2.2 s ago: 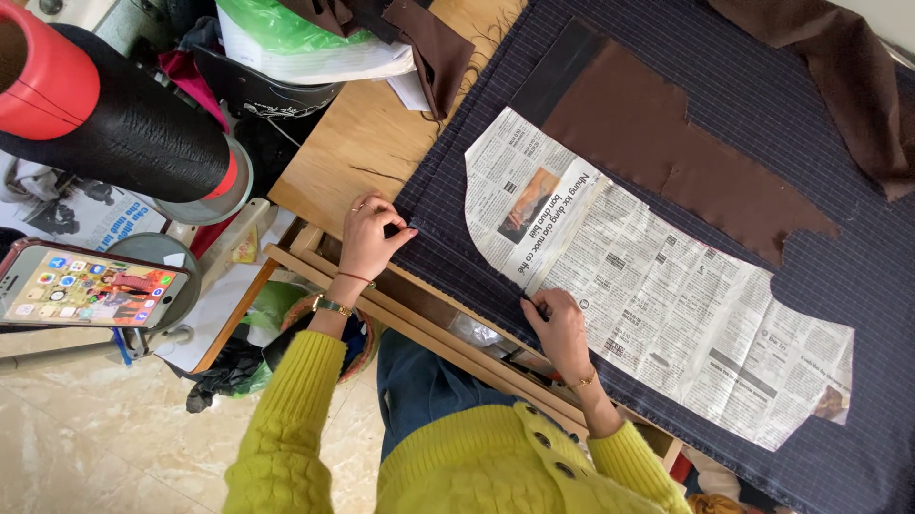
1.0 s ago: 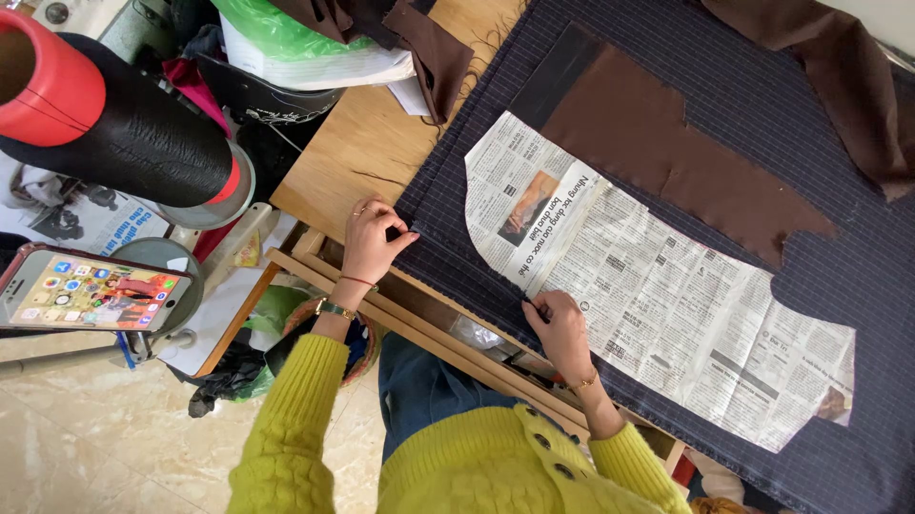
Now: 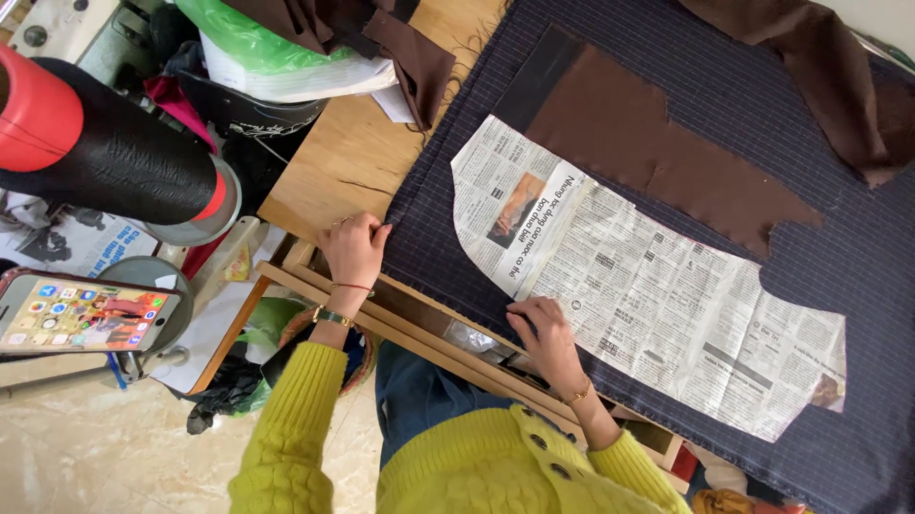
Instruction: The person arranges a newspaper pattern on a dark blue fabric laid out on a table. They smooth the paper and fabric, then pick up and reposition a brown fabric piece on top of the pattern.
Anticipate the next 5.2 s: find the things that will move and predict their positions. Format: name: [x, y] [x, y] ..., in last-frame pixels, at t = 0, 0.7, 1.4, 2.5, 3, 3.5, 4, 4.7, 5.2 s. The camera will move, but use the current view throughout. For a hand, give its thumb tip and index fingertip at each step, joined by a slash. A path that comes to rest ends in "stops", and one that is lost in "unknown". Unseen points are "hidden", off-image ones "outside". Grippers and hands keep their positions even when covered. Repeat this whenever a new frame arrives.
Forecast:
newspaper pattern: [640, 288] [640, 288] [640, 288] [640, 288] [632, 279] [624, 282] [619, 283] stops
left hand: [392, 229]/[376, 227] [541, 298]/[556, 259] [548, 303]/[558, 260] [540, 299]/[550, 261] [543, 301]/[551, 262] [540, 305]/[550, 266] [538, 306]/[546, 269] stops
right hand: [510, 314]/[509, 312] [532, 314]/[544, 293] [839, 448]/[868, 448] [843, 388]/[877, 387] [816, 371]/[833, 382] [826, 375]/[828, 384] stops

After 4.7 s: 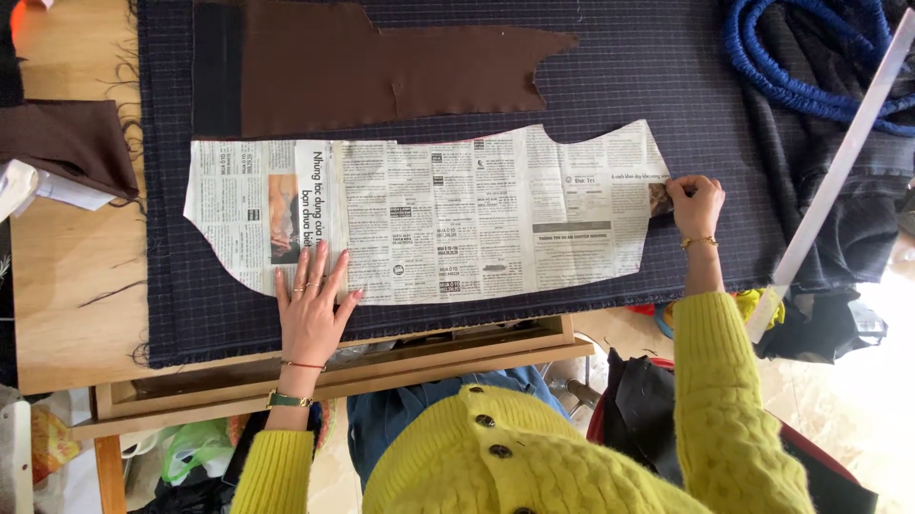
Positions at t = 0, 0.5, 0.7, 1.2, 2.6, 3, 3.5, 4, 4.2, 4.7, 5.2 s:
left hand: [362, 293]/[349, 254] [362, 295]/[348, 257] [364, 296]/[349, 257] [367, 294]/[350, 255] [350, 291]/[325, 252] [349, 294]/[326, 256] [352, 294]/[326, 255] [441, 337]/[436, 321] [435, 324]/[429, 322] [432, 300]/[424, 301] [431, 299]/[421, 298]
right hand: [666, 180]/[675, 181] [666, 175]/[674, 179] [670, 176]/[677, 178] [480, 235]/[488, 203] [461, 241]/[466, 209] [471, 237]/[480, 205] [586, 234]/[606, 209] [502, 331]/[509, 311] [502, 323]/[509, 311] [502, 294]/[506, 291] [500, 289]/[504, 287]

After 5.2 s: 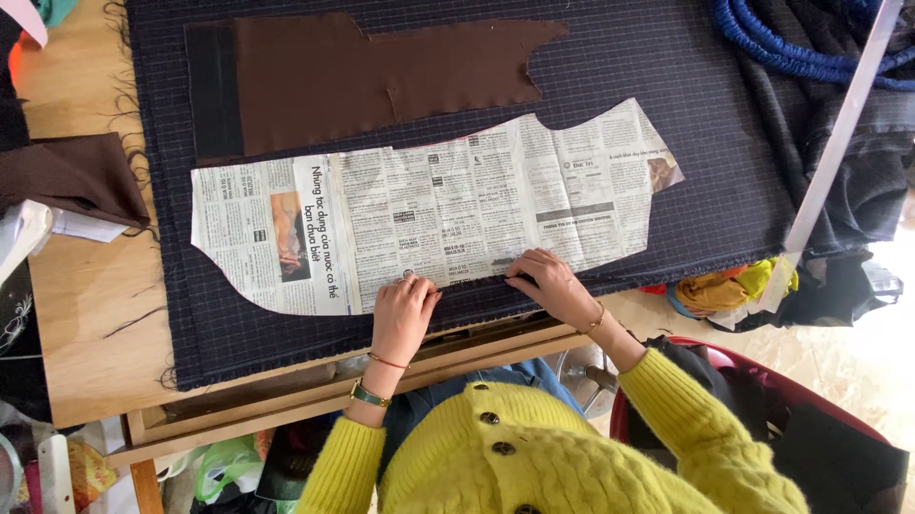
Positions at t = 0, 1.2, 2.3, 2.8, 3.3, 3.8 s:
left hand: [439, 296]/[429, 296] [337, 278]/[296, 252] [355, 271]/[317, 236] [362, 282]/[320, 232] stops
right hand: [507, 280]/[511, 277] [525, 238]/[532, 211] [520, 237]/[527, 208] [571, 216]/[586, 193] [663, 175]/[684, 158] [657, 166]/[672, 161]

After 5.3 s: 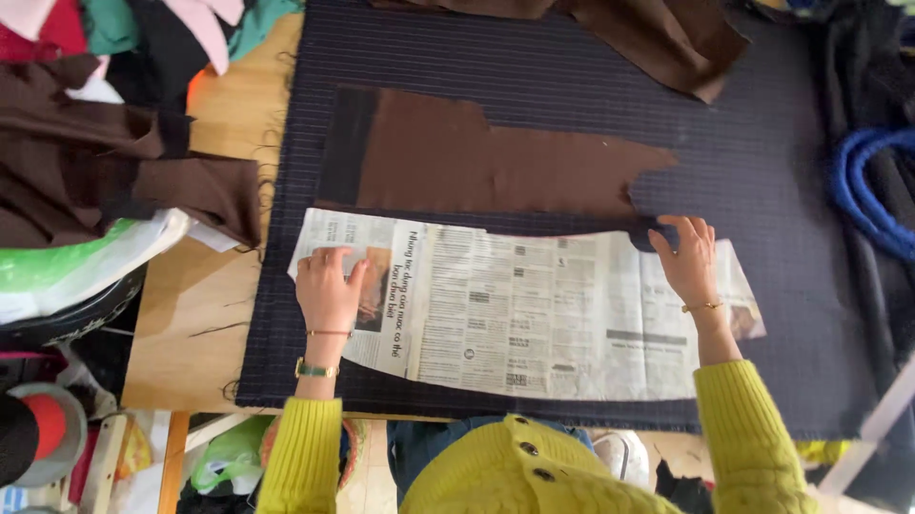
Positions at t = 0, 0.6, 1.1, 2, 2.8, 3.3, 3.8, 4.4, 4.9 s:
left hand: [367, 262]/[348, 254] [319, 176]/[314, 171] [344, 165]/[334, 158] [340, 161]/[332, 158] [343, 140]/[330, 133] [341, 129]/[329, 127] [339, 130]/[327, 124] [439, 179]/[413, 150] [444, 207]/[421, 174]
right hand: [649, 233]/[660, 220] [623, 206]/[636, 192] [615, 205]/[631, 197] [615, 205]/[630, 195] [621, 170]/[640, 154] [612, 156]/[626, 145] [612, 155]/[627, 146] [629, 151]/[648, 131] [635, 202]/[653, 182]

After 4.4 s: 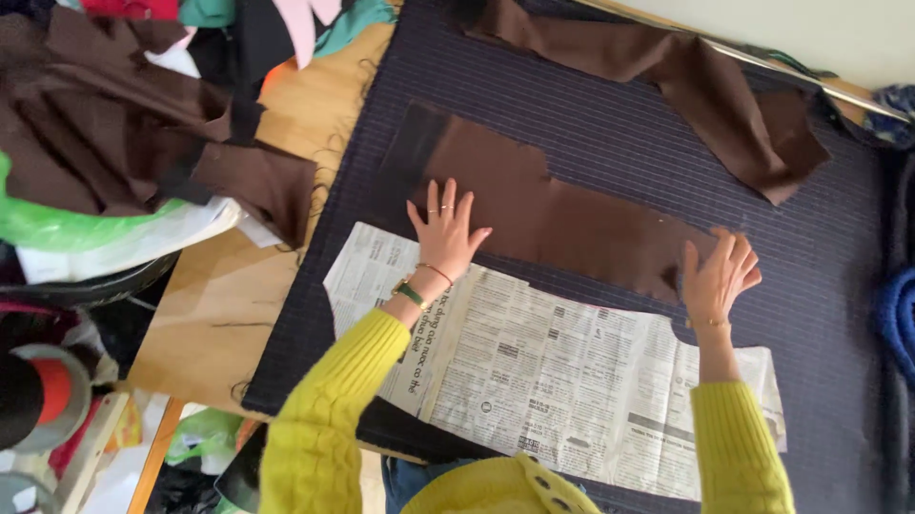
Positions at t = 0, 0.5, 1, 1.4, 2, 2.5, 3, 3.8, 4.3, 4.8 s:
long clear ruler with red markings: outside outside outside outside outside [593, 314] [547, 372] [528, 371] stops
left hand: [490, 228]/[470, 193] [489, 259]/[474, 220] [552, 419]/[562, 370] [562, 458]/[577, 404] [483, 398]/[468, 362] [471, 402]/[450, 368] [459, 409]/[441, 373] [475, 399]/[466, 369] [508, 435]/[507, 401] [486, 373]/[485, 356]
right hand: [688, 245]/[713, 231] [683, 298]/[706, 282] [687, 453]/[725, 440] outside outside [690, 435]/[716, 415] [635, 416]/[647, 393] [600, 452]/[607, 433] [678, 505]/[696, 493] [721, 451]/[739, 439]

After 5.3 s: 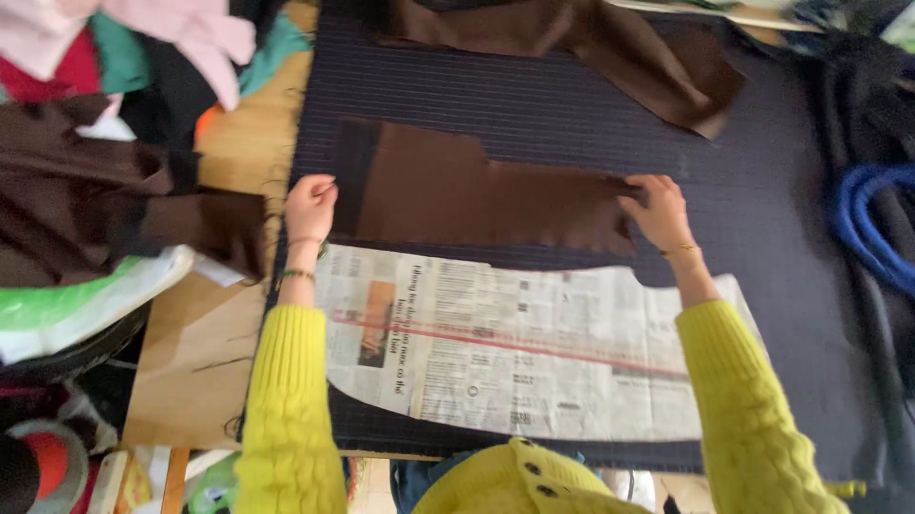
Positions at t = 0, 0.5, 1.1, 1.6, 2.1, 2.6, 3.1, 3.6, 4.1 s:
brown fabric piece with black band: [479, 197] [480, 194] [481, 191] [485, 191] [486, 196] [492, 180] stops
left hand: [337, 185]/[331, 174] [355, 159]/[331, 164] [353, 147]/[330, 156] [351, 151]/[344, 144] [365, 128]/[327, 90] [431, 166]/[419, 135] [504, 185]/[506, 144] [603, 247]/[605, 205] [619, 285]/[627, 246]
right hand: [618, 198]/[626, 179] [597, 181]/[609, 170] [601, 172]/[606, 169] [600, 172]/[608, 164] [591, 182]/[603, 159] [569, 203]/[581, 166] [575, 342]/[592, 310] [601, 461]/[631, 447] [602, 475]/[630, 457]

